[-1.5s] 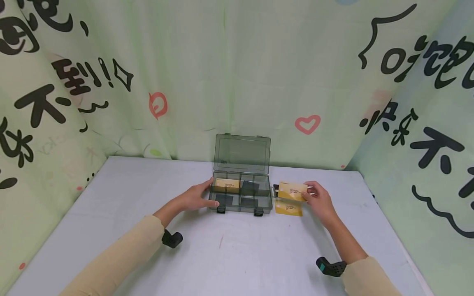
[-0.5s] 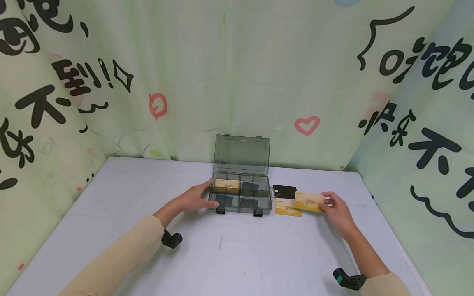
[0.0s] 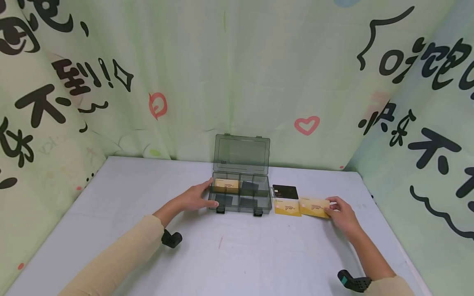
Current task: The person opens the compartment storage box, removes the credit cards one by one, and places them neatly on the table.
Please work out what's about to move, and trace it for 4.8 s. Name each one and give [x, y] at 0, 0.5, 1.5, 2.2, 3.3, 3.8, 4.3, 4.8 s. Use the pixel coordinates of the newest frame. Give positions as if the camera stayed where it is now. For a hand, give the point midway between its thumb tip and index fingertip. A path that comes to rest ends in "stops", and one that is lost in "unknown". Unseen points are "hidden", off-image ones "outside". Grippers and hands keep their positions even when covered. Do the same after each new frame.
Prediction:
right hand: [330, 203] [333, 207] [322, 201] [303, 193] [280, 186] [270, 184] [262, 182] [254, 181]

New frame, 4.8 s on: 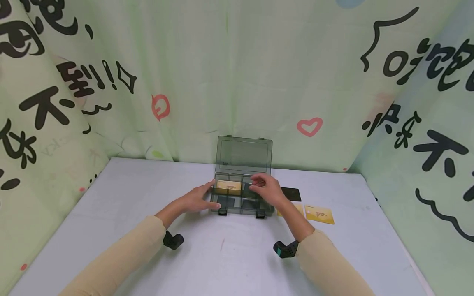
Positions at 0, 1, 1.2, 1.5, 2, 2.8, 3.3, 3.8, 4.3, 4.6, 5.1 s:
yellow credit card: [229, 187] [229, 187] [229, 187] [228, 188] [228, 188] [229, 186] [230, 183] [236, 177] [246, 177] [253, 179] [268, 183]
right hand: [256, 182] [245, 182] [244, 182] [241, 183] [241, 183] [245, 184] [246, 181] [252, 176] [262, 177] [269, 178] [283, 179]

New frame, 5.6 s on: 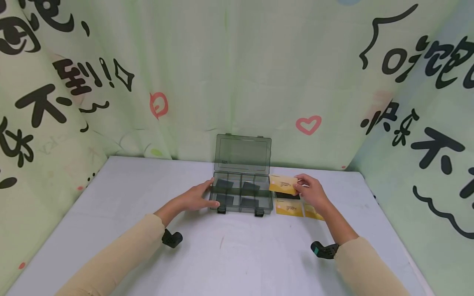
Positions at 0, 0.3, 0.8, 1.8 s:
yellow credit card: [284, 185] [292, 186] [307, 191] hidden
right hand: [298, 180] [306, 181] [320, 186] unknown

